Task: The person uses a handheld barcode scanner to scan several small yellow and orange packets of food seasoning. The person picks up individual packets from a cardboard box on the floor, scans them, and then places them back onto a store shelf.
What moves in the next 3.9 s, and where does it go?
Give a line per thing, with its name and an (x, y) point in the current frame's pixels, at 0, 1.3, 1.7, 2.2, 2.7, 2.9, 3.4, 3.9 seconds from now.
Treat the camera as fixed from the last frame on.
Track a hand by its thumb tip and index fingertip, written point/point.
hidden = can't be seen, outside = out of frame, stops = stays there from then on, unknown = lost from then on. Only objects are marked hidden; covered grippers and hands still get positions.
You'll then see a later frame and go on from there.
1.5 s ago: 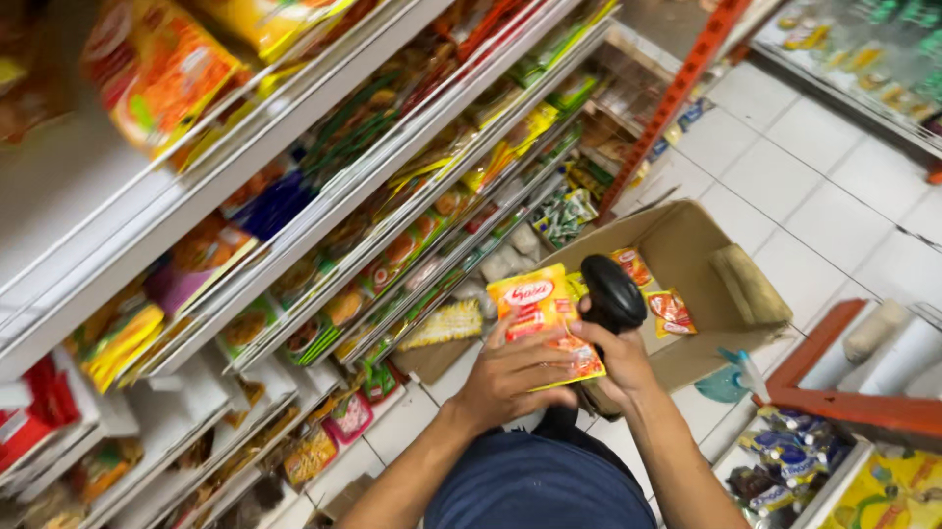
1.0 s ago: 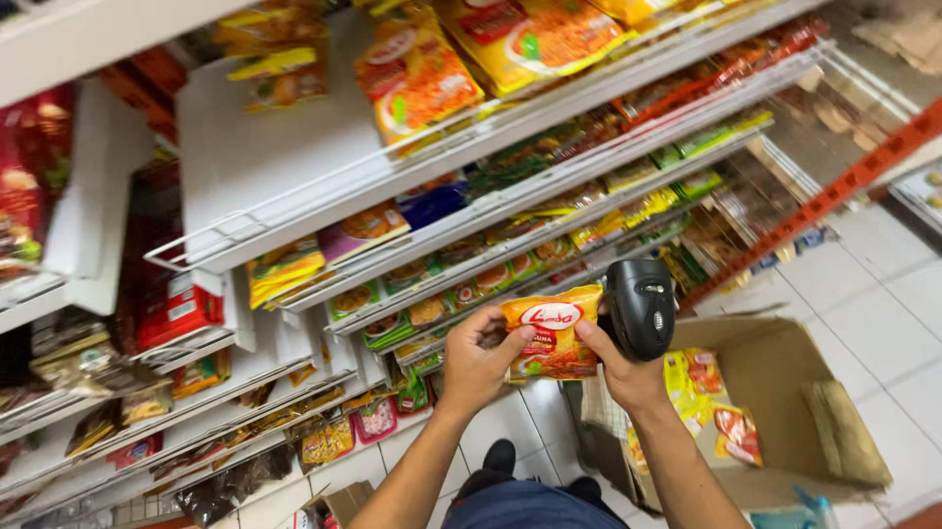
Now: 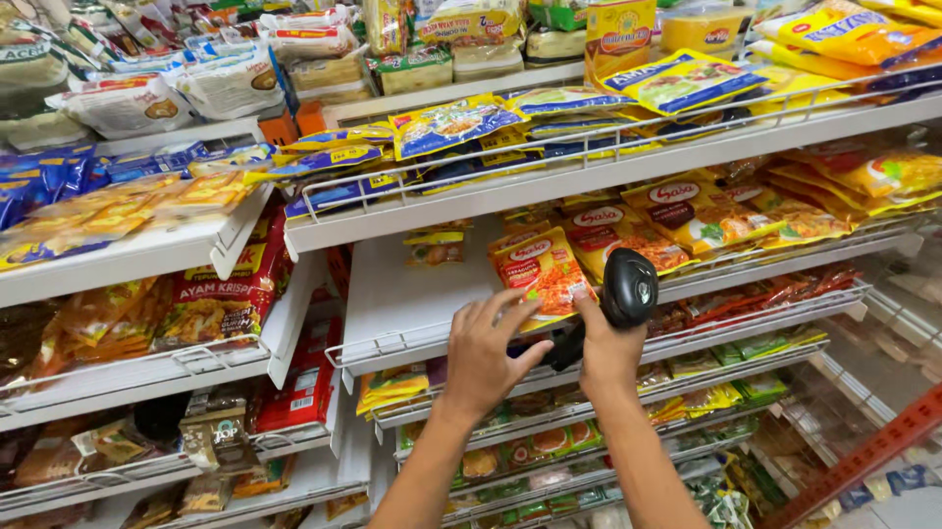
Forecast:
black handheld barcode scanner: (626, 291) (762, 516) outside outside outside outside outside outside
left hand: (545, 347)/(534, 304) (695, 511)/(705, 473) outside outside outside outside outside outside
right hand: (577, 293)/(595, 286) (722, 514)/(727, 498) outside outside outside outside outside outside

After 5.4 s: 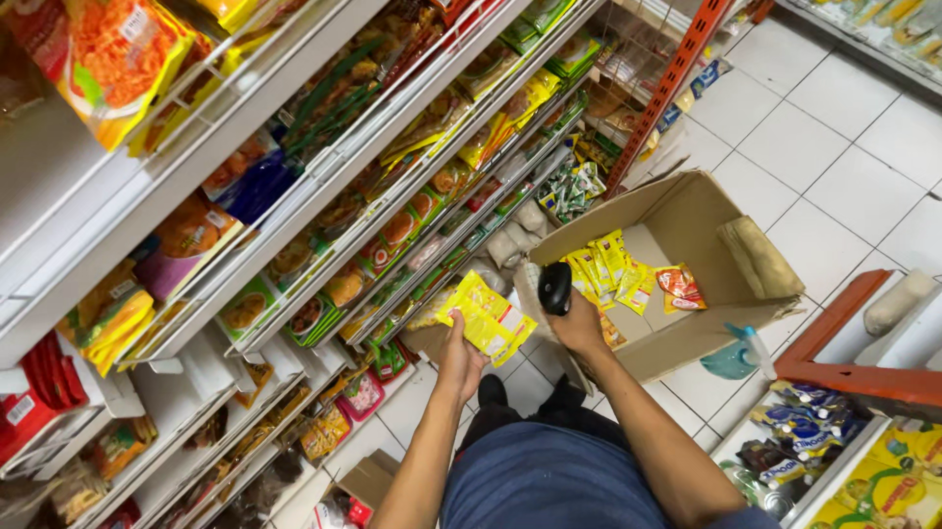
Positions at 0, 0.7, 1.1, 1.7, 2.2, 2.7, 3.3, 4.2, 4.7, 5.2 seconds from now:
black handheld barcode scanner: (555, 288) (599, 301) (627, 331) (628, 355) (609, 347) (623, 318) (557, 304) (616, 309) (615, 316) (649, 308)
yellow-orange Sasa seasoning packet: (486, 317) (544, 298) (533, 290) (563, 359) (560, 367) (523, 345) (485, 325) (532, 299) (524, 276) (577, 295)
white-green checkered cloth: (533, 291) (567, 320) (586, 345) (590, 388) (584, 389) (574, 351) (531, 307) (544, 296) (551, 290) (551, 290)
left hand: (453, 313)/(478, 304) (540, 319)/(553, 298) (498, 291)/(524, 275) (557, 314)/(577, 303) (558, 323)/(569, 329) (492, 318)/(513, 317) (450, 315)/(465, 301) (526, 329)/(516, 276) (536, 300)/(541, 279) (533, 302)/(500, 279)
right hand: (547, 312)/(556, 293) (561, 320)/(572, 312) (592, 347)/(609, 331) (596, 376)/(608, 335) (582, 364)/(587, 340) (598, 337)/(615, 322) (547, 326)/(556, 303) (572, 327)/(588, 311) (565, 329)/(580, 316) (598, 328)/(612, 311)

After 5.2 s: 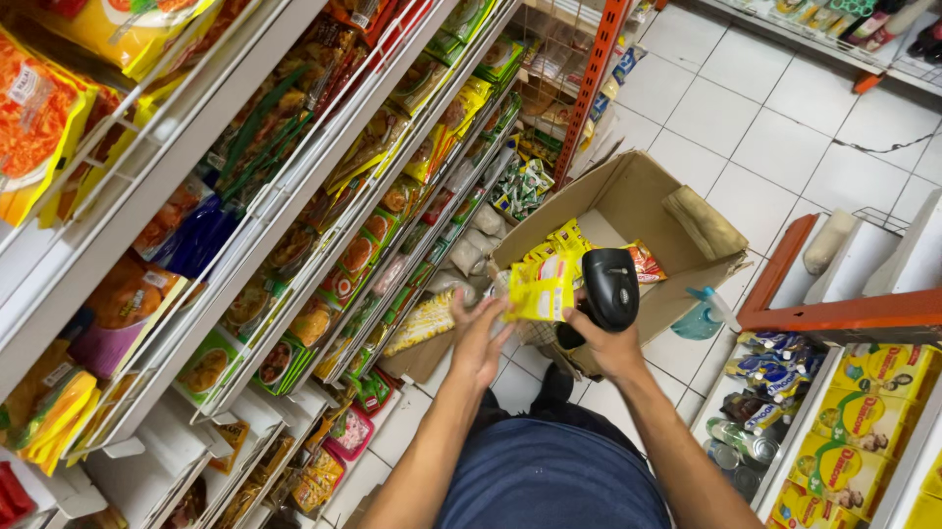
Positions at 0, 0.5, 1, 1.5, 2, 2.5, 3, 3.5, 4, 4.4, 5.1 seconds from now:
black handheld barcode scanner: (609, 289) (612, 287) (607, 286) (596, 325) (606, 318) (619, 246) (501, 223) (359, 257) (331, 247) (322, 241) (160, 60)
yellow-orange Sasa seasoning packet: (542, 289) (566, 338) (564, 316) (557, 296) (560, 298) (570, 284) (428, 292) (248, 298) (214, 284) (194, 274) outside
left hand: (501, 303)/(465, 286) (553, 316)/(552, 314) (559, 315)/(558, 317) (541, 288)/(543, 288) (550, 287)/(552, 287) (600, 349)/(591, 322) (404, 311)/(396, 301) (175, 323)/(205, 337) (212, 344)/(133, 307) (174, 333)/(176, 312) (9, 256)/outside
right hand: (566, 317)/(576, 299) (580, 325)/(582, 307) (582, 315)/(589, 297) (587, 356)/(593, 338) (595, 347)/(600, 328) (590, 281)/(595, 262) (464, 270)/(469, 238) (327, 309)/(324, 275) (297, 302)/(298, 271) (279, 297)/(285, 268) (108, 144)/(119, 90)

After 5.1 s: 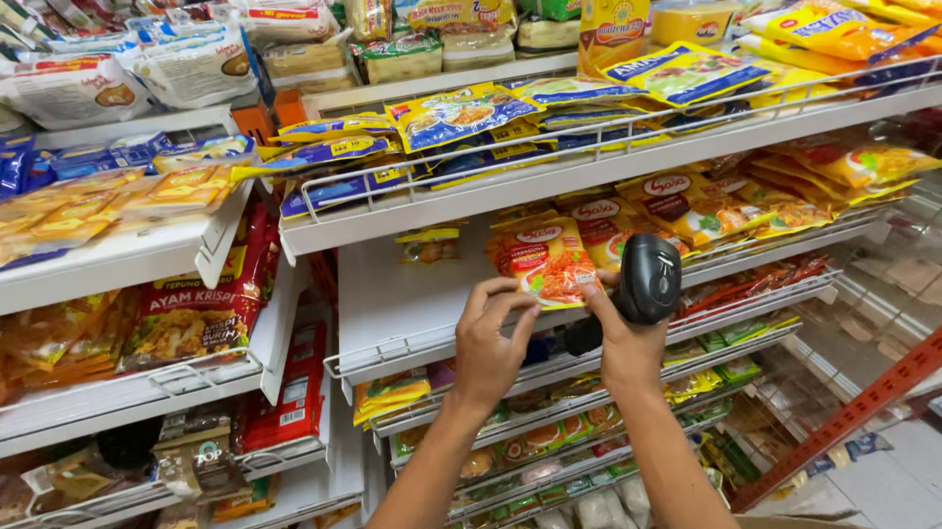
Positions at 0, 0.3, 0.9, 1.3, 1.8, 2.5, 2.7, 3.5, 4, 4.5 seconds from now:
black handheld barcode scanner: (646, 279) (648, 278) (630, 277) (680, 308) outside outside outside outside outside outside
left hand: (537, 311)/(531, 300) (540, 302)/(538, 287) (543, 294)/(536, 280) (567, 317)/(564, 305) outside outside outside outside outside outside
right hand: (591, 293)/(611, 278) (596, 290)/(616, 264) (587, 292)/(596, 280) (633, 305)/(643, 283) outside outside outside outside outside outside

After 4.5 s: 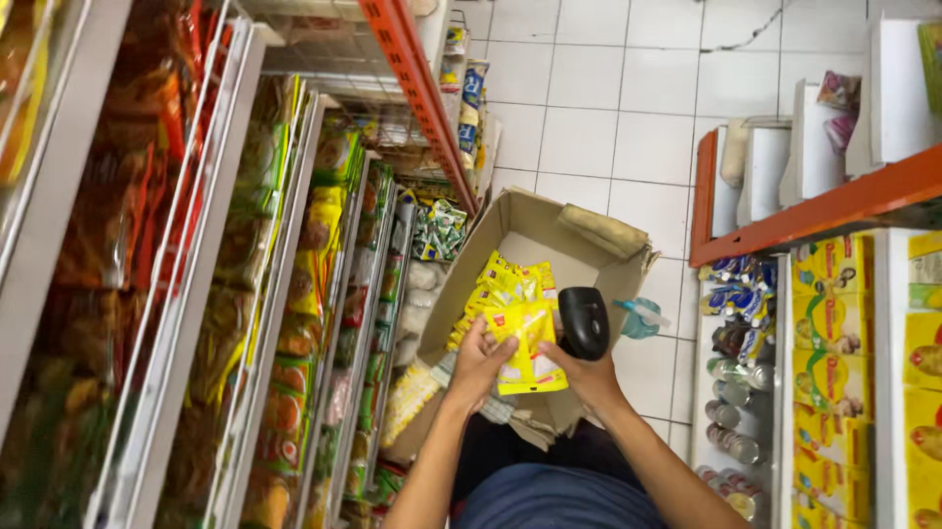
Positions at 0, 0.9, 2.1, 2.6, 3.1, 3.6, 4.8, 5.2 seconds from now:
black handheld barcode scanner: (583, 323) (570, 367) (514, 390) (533, 382) (560, 354) (553, 395) (479, 364) (537, 349)
yellow-orange Sasa seasoning packet: (525, 347) (523, 404) (477, 433) (469, 422) (473, 422) (501, 434) (433, 438) (464, 400)
white-green checkered cloth: (486, 400) (486, 400) (490, 399) (507, 423) (535, 424) (545, 496) (443, 474) outside
left hand: (516, 338)/(504, 308) (503, 392)/(503, 374) (474, 425)/(461, 391) (457, 427)/(453, 379) (430, 428)/(445, 389) (486, 397)/(491, 376) (402, 453)/(409, 424) (466, 409)/(442, 382)
right hand: (545, 350)/(554, 329) (560, 413)/(546, 371) (509, 428)/(508, 405) (519, 414)/(524, 396) (548, 390)/(557, 369) (552, 442)/(531, 400) (483, 394)/(483, 373) (523, 384)/(519, 366)

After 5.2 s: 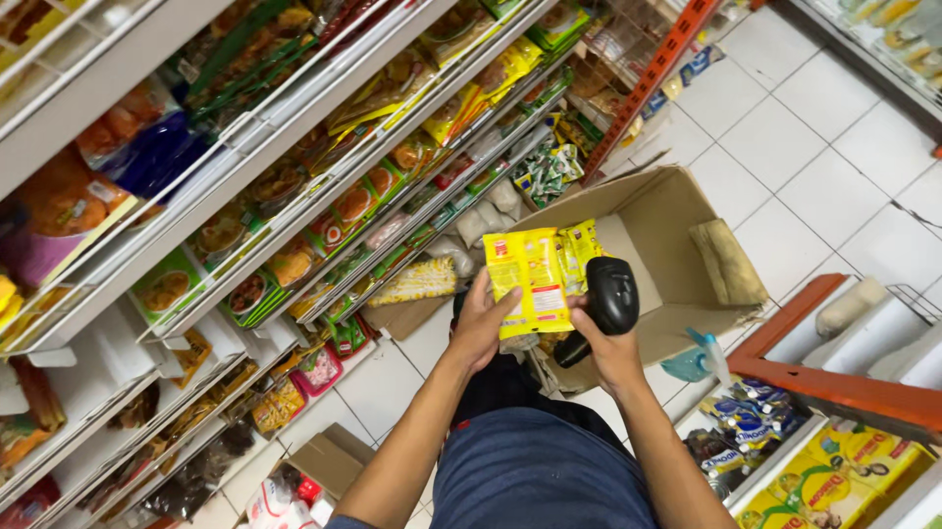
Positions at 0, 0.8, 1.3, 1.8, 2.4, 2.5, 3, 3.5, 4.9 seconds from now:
black handheld barcode scanner: (609, 297) (655, 307) (617, 342) (588, 366) (629, 311) (634, 304) (534, 270) (355, 159) outside
yellow-orange Sasa seasoning packet: (527, 282) (562, 272) (552, 271) (554, 272) (577, 279) (570, 285) (431, 291) (121, 187) outside
left hand: (521, 291)/(514, 260) (564, 303)/(551, 271) (549, 296)/(544, 270) (553, 299)/(547, 271) (547, 330)/(562, 304) (528, 323)/(515, 288) (414, 326)/(405, 291) (159, 327)/(33, 297) outside
right hand: (574, 314)/(581, 300) (593, 320)/(620, 300) (588, 365)/(602, 352) (568, 396)/(583, 381) (574, 332)/(593, 294) (583, 333)/(592, 286) (491, 312)/(498, 279) (286, 218)/(295, 169) (81, 61)/(107, 28)

